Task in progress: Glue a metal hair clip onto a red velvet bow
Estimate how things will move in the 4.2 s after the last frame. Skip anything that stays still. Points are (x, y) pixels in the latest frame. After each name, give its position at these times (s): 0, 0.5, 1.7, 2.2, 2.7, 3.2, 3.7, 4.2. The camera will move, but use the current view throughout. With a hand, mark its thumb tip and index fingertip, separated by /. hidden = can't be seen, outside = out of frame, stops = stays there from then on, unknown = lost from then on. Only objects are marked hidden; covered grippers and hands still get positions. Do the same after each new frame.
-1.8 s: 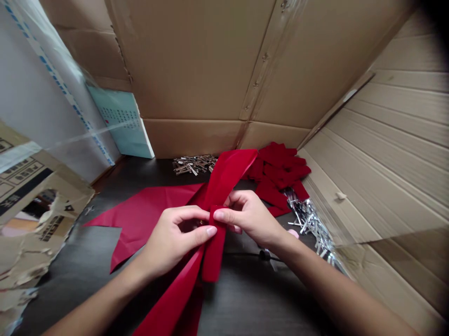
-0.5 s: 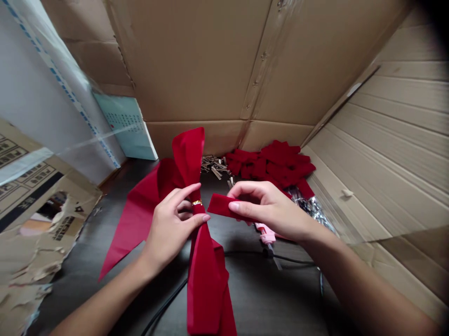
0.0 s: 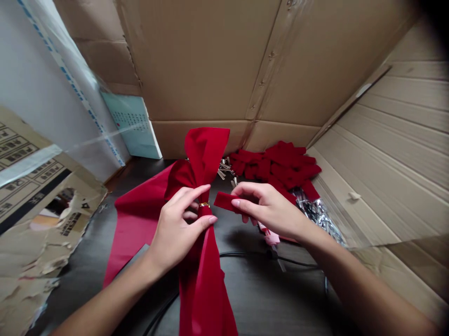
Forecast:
red velvet bow: (206, 215) (209, 217) (204, 221) (197, 214) (201, 224) (203, 224) (207, 232) (212, 234)
small red velvet strip: (229, 202) (230, 205) (223, 210) (220, 203) (225, 213) (228, 218) stops
left hand: (214, 216)/(211, 187) (211, 210)/(211, 184) (213, 210)/(210, 190) (205, 207)/(205, 186) (211, 212)/(211, 191) (213, 216)/(214, 196) (217, 221)/(218, 200) (221, 226)/(222, 201)
right hand: (232, 202)/(232, 207) (235, 203)/(233, 208) (228, 203)/(224, 202) outside unknown

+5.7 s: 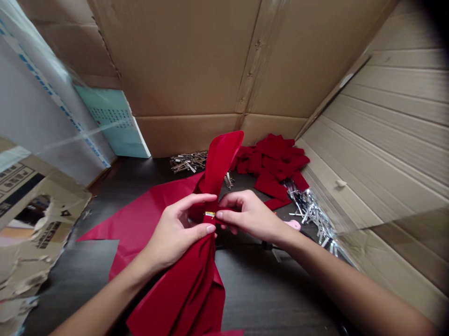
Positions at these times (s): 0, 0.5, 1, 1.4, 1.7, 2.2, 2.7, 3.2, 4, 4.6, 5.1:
left hand: (216, 225)/(214, 198) (214, 222)/(213, 198) (211, 217)/(207, 193) (211, 217)/(207, 194) (212, 217)/(207, 193) (215, 221)/(212, 194) (218, 229)/(213, 193) (217, 226)/(216, 197) stops
right hand: (215, 214)/(219, 221) (215, 216)/(218, 218) (225, 199)/(225, 196) (245, 201)/(245, 211) (240, 198)/(242, 217) (217, 212)/(220, 218) (214, 213)/(218, 220) (213, 213)/(219, 220) (211, 211)/(216, 219) (217, 211)/(221, 213) (217, 212)/(225, 214)

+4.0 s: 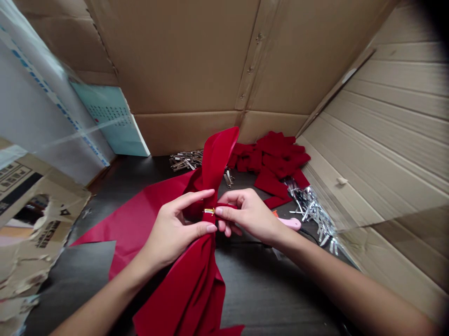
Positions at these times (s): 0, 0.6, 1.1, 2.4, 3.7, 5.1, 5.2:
red velvet bow: (208, 235) (205, 233) (206, 234) (208, 216) (219, 201) (230, 203) (231, 203)
small red velvet strip: (222, 209) (219, 211) (218, 212) (211, 212) (203, 206) (206, 211) (206, 210)
left hand: (217, 225)/(212, 191) (216, 223)/(212, 190) (217, 223)/(215, 191) (218, 224)/(217, 200) (216, 216)/(196, 201) (221, 220)/(216, 220) (219, 219)/(217, 219)
right hand: (211, 210)/(216, 218) (217, 210)/(221, 212) (217, 211)/(225, 213) (213, 214)/(217, 214) (212, 210)/(214, 217) (218, 213)/(223, 220) (217, 214)/(225, 222)

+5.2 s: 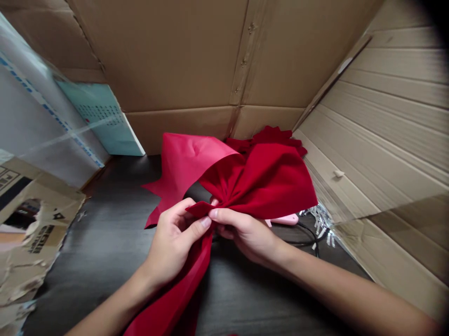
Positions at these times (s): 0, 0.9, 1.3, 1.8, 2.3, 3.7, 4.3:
red velvet bow: (226, 201) (225, 205) (227, 206) (230, 205) (230, 202) (212, 199) (215, 206)
small red velvet strip: (200, 209) (203, 219) (207, 224) (209, 224) (217, 226) (209, 220) (215, 220)
left hand: (214, 218)/(212, 218) (214, 221)/(209, 224) (212, 225)/(210, 227) (211, 227)/(216, 230) (211, 233)/(218, 231) (204, 223)/(203, 219) (214, 219)/(205, 216)
right hand: (211, 213)/(220, 220) (214, 215)/(225, 233) (214, 216)/(231, 234) (215, 218)/(219, 230) (222, 219)/(217, 219) (217, 223)/(231, 227) (222, 223)/(236, 230)

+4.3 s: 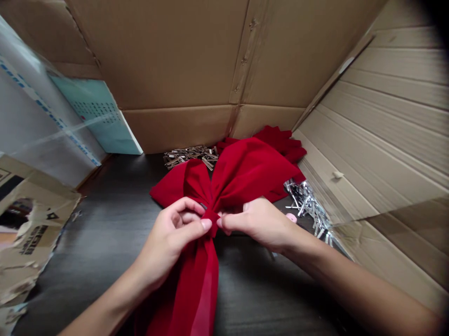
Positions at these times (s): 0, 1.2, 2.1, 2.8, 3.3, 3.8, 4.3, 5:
red velvet bow: (213, 207) (199, 235) (200, 245) (204, 244) (203, 247) (202, 216) (199, 208) (197, 235)
small red velvet strip: (213, 221) (209, 219) (208, 227) (209, 224) (208, 230) (204, 224) (203, 213) (206, 218)
left hand: (212, 220)/(203, 218) (203, 218)/(204, 225) (202, 230)/(208, 226) (199, 231)/(196, 220) (198, 233)/(187, 222) (204, 218)/(208, 207) (207, 216)/(203, 216) (200, 220)/(202, 210)
right hand: (220, 224)/(234, 232) (201, 224)/(211, 224) (203, 231)/(224, 225) (207, 225)/(226, 219) (208, 230)/(221, 224) (203, 227)/(212, 227) (202, 213)/(215, 221) (204, 214)/(216, 221)

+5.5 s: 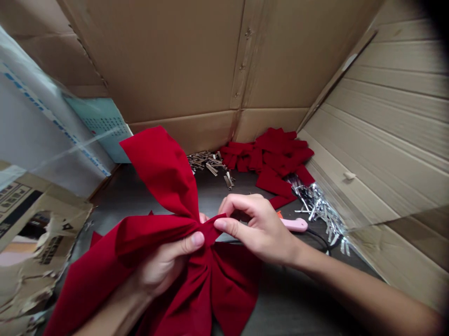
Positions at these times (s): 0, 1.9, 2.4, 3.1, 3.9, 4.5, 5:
red velvet bow: (205, 246) (211, 257) (210, 237) (205, 223) (210, 239) (206, 234) (205, 240)
small red velvet strip: (211, 229) (214, 245) (213, 225) (211, 219) (210, 223) (204, 227) (201, 223)
right hand: (213, 221)/(224, 230) (208, 242)/(223, 239) (212, 220)/(227, 222) (213, 222)/(222, 227) (207, 232)/(223, 226) (204, 232)/(224, 237) (241, 223)/(242, 235)

